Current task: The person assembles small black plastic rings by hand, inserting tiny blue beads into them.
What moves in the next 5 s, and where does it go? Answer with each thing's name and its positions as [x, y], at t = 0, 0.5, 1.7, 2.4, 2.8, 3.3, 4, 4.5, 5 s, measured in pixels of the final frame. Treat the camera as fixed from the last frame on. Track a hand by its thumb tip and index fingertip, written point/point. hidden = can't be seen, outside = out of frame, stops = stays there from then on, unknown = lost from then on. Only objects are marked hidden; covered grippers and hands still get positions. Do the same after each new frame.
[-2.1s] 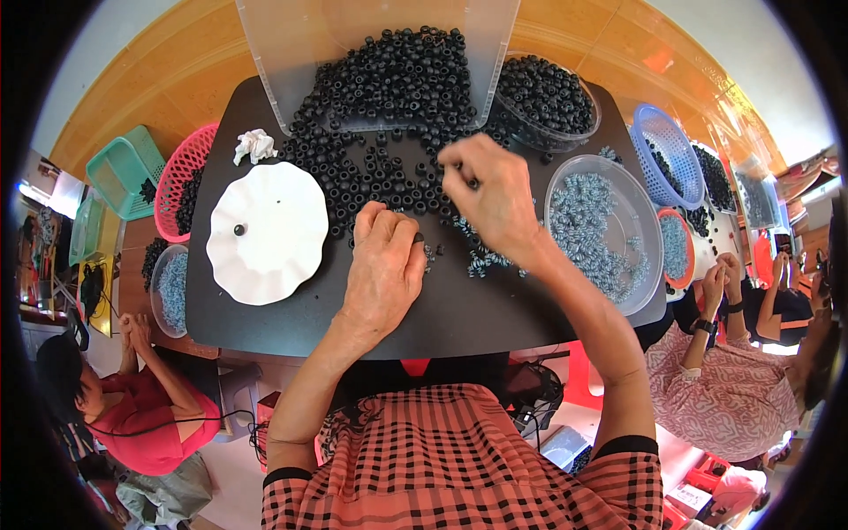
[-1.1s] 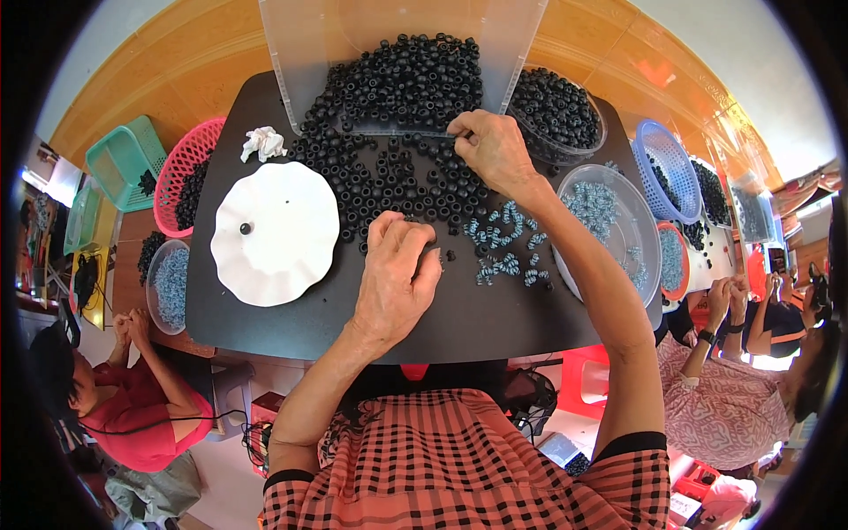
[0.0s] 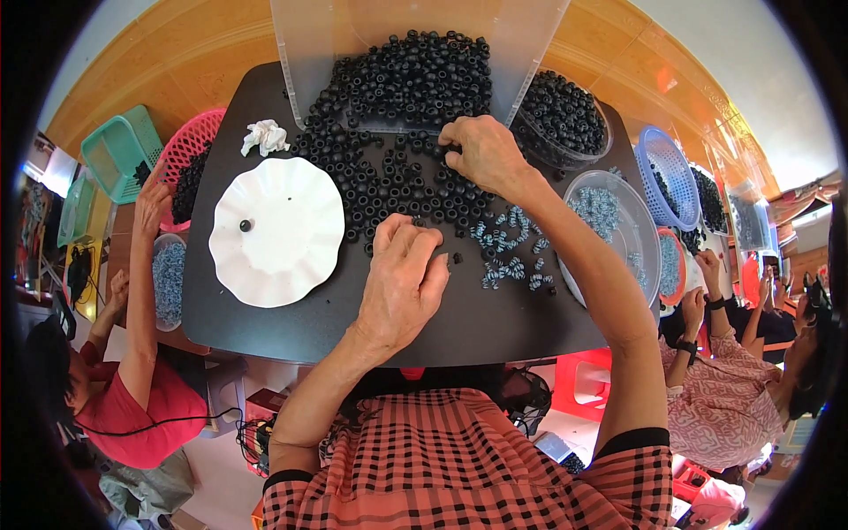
black plastic ring: hidden hidden [423, 235] [420, 234] [407, 226] hidden hidden hidden hidden
left hand: [439, 261]/[438, 238] [436, 258]/[437, 239] [408, 225]/[427, 226] [411, 233]/[425, 234] [391, 221]/[405, 220] [433, 254]/[437, 229] [432, 301]/[437, 277] stops
right hand: [455, 156]/[448, 140] [458, 168]/[446, 147] [427, 246]/[418, 220] [429, 242]/[434, 232] [437, 245]/[443, 238] [453, 232]/[452, 225] [495, 166]/[482, 160] [483, 142]/[472, 134] [469, 154]/[461, 140]

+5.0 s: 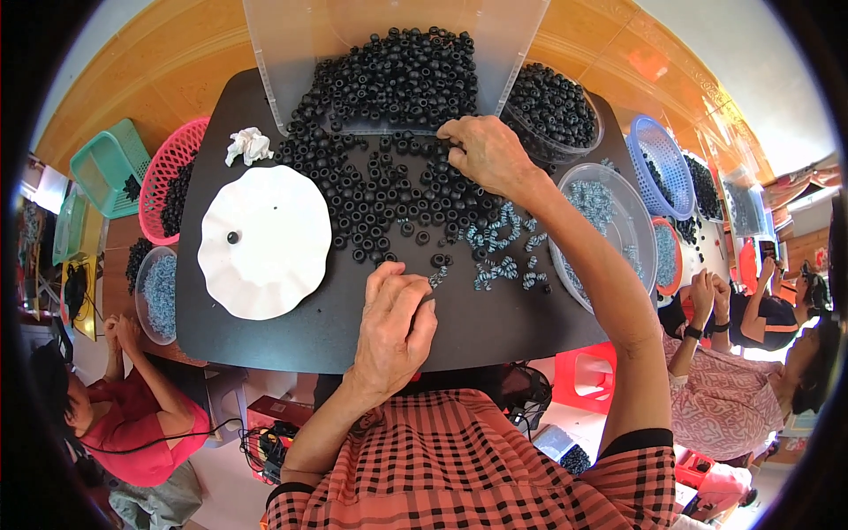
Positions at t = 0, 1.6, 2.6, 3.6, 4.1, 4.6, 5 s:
left hand: [425, 306]/[428, 286] [396, 261]/[409, 250] [409, 277]/[416, 272] [418, 276]/[422, 251] [429, 283]/[430, 260] [421, 266]/[422, 244] [427, 273]/[429, 251]
right hand: [456, 152]/[448, 138] [416, 278]/[415, 259] [435, 286]/[442, 280] [477, 188]/[475, 180] [470, 169]/[461, 153] [435, 257]/[436, 245] [442, 264]/[441, 253]

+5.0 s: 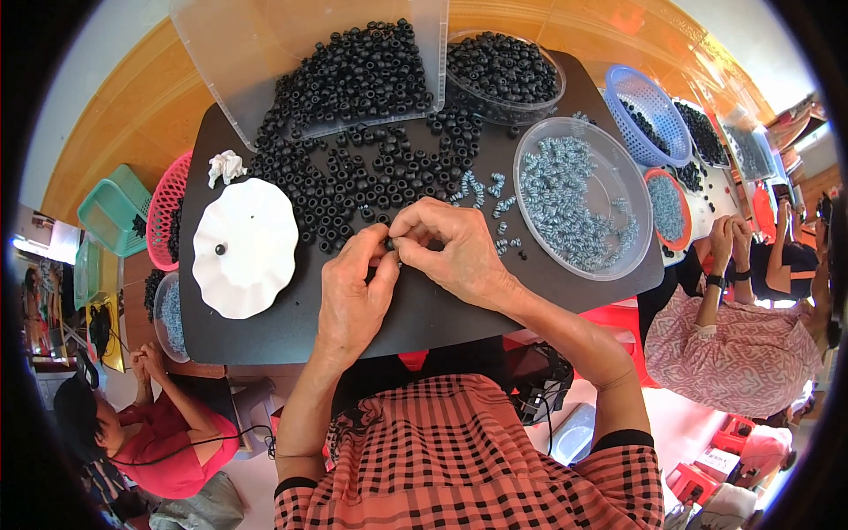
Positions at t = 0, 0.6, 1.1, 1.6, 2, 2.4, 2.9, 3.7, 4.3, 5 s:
black plastic ring: [390, 244] [409, 240] [412, 249] [401, 251] [394, 250] [396, 261] [403, 287] [397, 280] hidden hidden
left hand: [392, 255]/[389, 233] [405, 252]/[404, 224] [407, 263]/[408, 234] [396, 259]/[400, 236] [388, 259]/[391, 246] [384, 264]/[386, 260] [393, 294]/[395, 290] [386, 287]/[389, 288] [376, 228]/[376, 213] [393, 223]/[392, 188]
right hand: [400, 243]/[399, 232] [419, 240]/[416, 233] [425, 249]/[421, 245] [418, 252]/[414, 246] [407, 256]/[410, 248] [410, 259]/[410, 255] [414, 287]/[414, 281] [407, 284]/[406, 278] [432, 241]/[427, 235] [469, 143]/[463, 134]

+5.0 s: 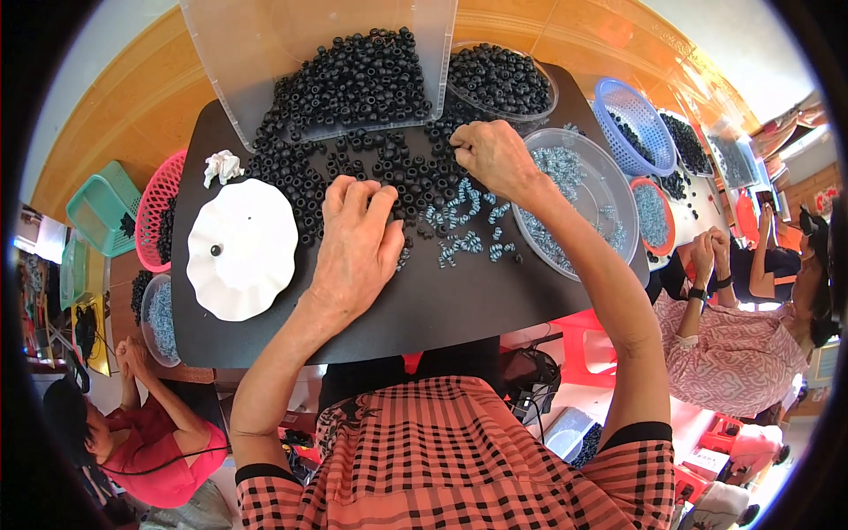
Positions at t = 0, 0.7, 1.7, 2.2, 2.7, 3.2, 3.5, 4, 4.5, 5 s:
black plastic ring: hidden hidden [395, 231] [396, 243] [389, 250] [389, 283] [385, 288] [378, 300] [376, 311] [387, 323]
left hand: [391, 228]/[392, 193] [401, 242]/[398, 219] [388, 233]/[392, 231] [390, 246]/[396, 242] [385, 254]/[390, 251] [384, 290]/[386, 286] [377, 289]/[387, 288] [376, 304]/[384, 305] [370, 314]/[377, 314] [380, 322]/[389, 325]
right hand: [464, 151]/[458, 143] [438, 160]/[438, 144] [411, 236]/[408, 230] [406, 248]/[408, 243] [402, 253]/[402, 249] [404, 286]/[408, 279] [395, 295]/[399, 284] [391, 309]/[394, 303] [414, 321]/[413, 319] [397, 330]/[405, 326]

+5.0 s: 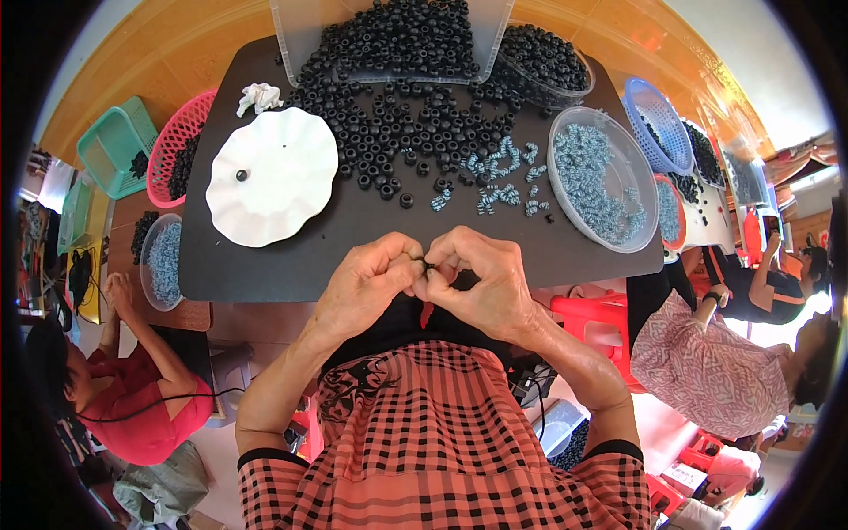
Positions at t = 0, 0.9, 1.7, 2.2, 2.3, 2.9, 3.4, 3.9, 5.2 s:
black plastic ring: [421, 262] [421, 266] [418, 259] [419, 262] [404, 250] [417, 236] [412, 228] [415, 239] [415, 231]
left hand: [413, 262]/[420, 267] [416, 267]/[423, 271] [402, 247]/[416, 259] [407, 255]/[417, 263] [399, 247]/[411, 255] [413, 244]/[419, 229] [407, 235]/[415, 220] [410, 249]/[418, 234] [410, 234]/[421, 225]
right hand: [431, 270]/[442, 265] [428, 274]/[443, 273] [433, 264]/[427, 246] [431, 266]/[436, 257] [448, 267]/[454, 258] [467, 167]/[470, 159] [431, 230]/[422, 211] [426, 166]/[422, 154] [432, 230]/[423, 220]

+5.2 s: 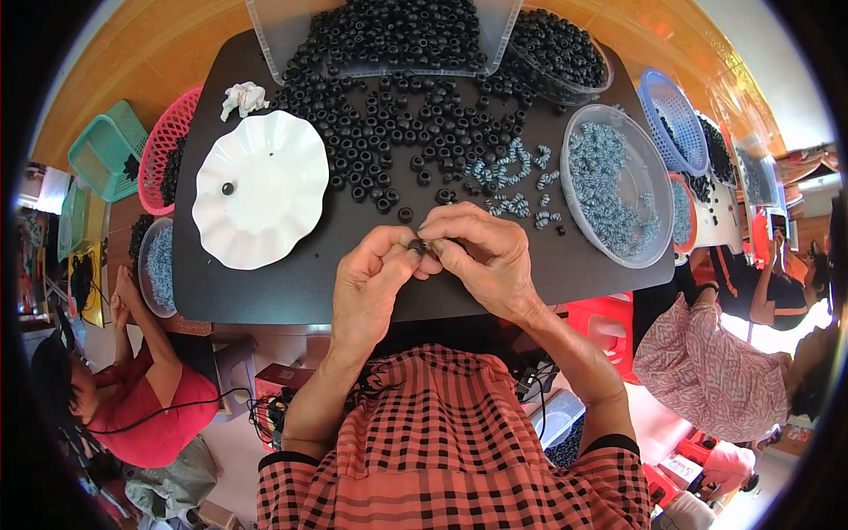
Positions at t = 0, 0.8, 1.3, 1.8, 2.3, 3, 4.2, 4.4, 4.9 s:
black plastic ring: [416, 246] [434, 248] [429, 247] [429, 245] [395, 238] [326, 259] [397, 248] [403, 249] [410, 252]
left hand: [411, 250]/[423, 240] [427, 251]/[441, 241] [422, 249]/[435, 241] [421, 249]/[435, 238] [388, 242]/[403, 232] [316, 261]/[332, 252] [390, 252]/[406, 239] [394, 253]/[410, 243] [404, 254]/[418, 245]
right hand: [434, 246]/[425, 236] [446, 245]/[438, 232] [484, 195]/[477, 176] [473, 187]/[464, 176] [474, 218]/[467, 206] [429, 227]/[419, 214] [421, 249]/[404, 235] [427, 252]/[413, 239] [432, 254]/[418, 243]

